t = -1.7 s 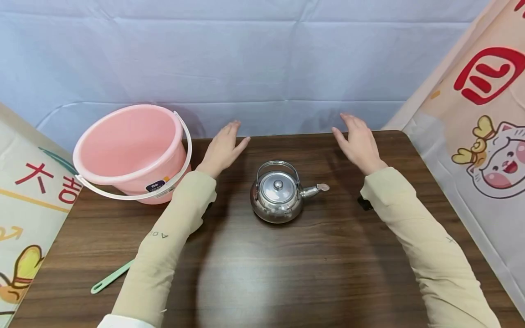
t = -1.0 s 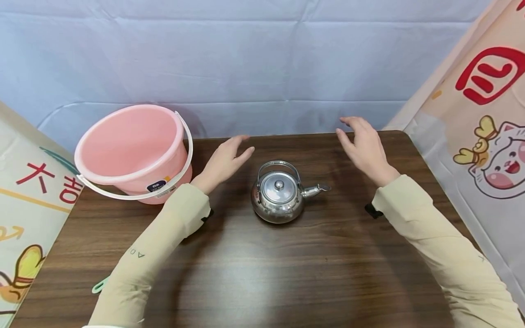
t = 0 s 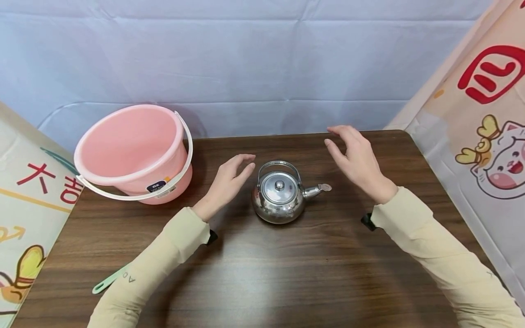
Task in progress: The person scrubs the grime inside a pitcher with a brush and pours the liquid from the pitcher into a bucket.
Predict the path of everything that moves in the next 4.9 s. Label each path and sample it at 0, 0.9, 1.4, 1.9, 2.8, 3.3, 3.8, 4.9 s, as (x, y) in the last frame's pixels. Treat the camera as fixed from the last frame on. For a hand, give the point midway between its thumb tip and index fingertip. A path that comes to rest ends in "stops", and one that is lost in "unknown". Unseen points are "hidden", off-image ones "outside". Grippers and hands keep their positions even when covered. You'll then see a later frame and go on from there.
left hand: (261, 160) (261, 166) (263, 169) (265, 172) stops
right hand: (333, 135) (313, 147) (302, 155) (293, 165) (282, 180) (281, 184) (280, 185) (283, 177)

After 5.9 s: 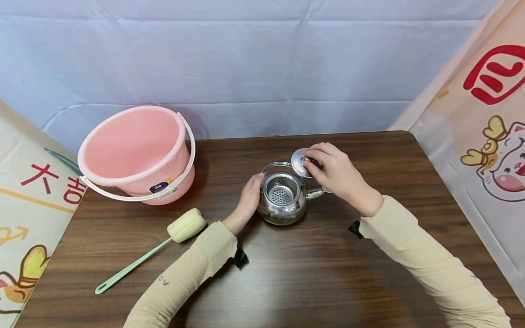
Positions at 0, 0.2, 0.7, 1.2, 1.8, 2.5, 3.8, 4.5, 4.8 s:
round steel teapot lid with knob: (305, 163) (311, 160) (323, 158) (331, 160) (333, 167) (333, 174) stops
right hand: (310, 159) (316, 157) (328, 154) (337, 156) (339, 163) (339, 169) (341, 166) (329, 165) (322, 167)

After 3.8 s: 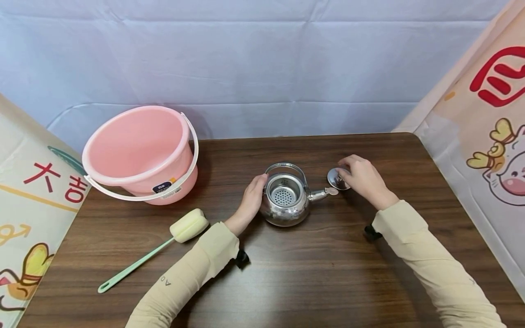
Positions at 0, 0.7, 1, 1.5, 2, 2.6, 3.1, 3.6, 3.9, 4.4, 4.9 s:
right hand: (344, 167) (332, 167) (326, 169) (315, 174) (305, 181) (293, 189) (287, 197) (283, 202) (283, 204) stops

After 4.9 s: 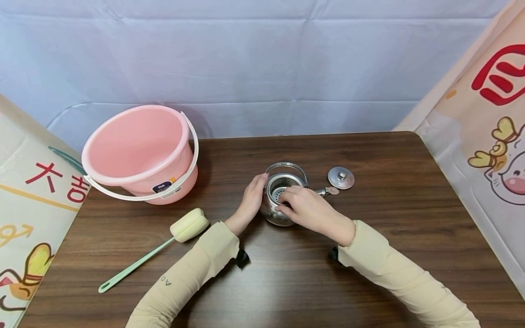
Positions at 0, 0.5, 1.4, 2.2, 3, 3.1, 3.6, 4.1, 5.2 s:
perforated steel strainer cup: (283, 190) (283, 189) (283, 189) (286, 184) (297, 169) (300, 168) (312, 162) (327, 160) (356, 158)
right hand: (284, 206) (286, 205) (288, 202) (291, 196) (302, 182) (303, 181) (316, 175) (329, 171) (360, 168)

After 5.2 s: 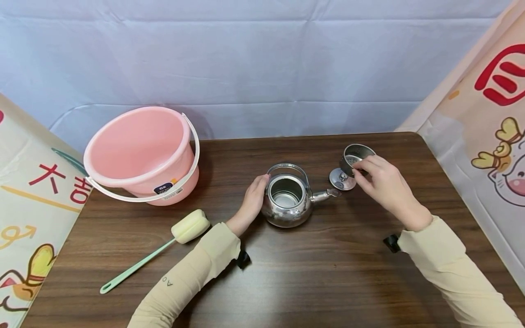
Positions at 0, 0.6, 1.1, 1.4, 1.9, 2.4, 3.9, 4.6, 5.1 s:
perforated steel strainer cup: (358, 159) (370, 161) (375, 165) (376, 168) (377, 171) stops
right hand: (361, 169) (372, 170) (378, 172) (379, 174) (379, 176) (378, 178) (368, 167) (344, 172) (329, 180)

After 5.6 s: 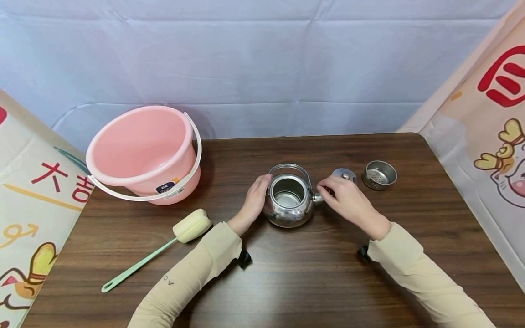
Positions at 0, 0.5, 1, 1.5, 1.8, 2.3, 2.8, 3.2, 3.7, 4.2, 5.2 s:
left hand: (277, 177) (277, 176) (277, 176) (275, 175) (270, 170) (259, 171) (241, 174) (224, 184) (208, 195) (190, 211) (171, 236)

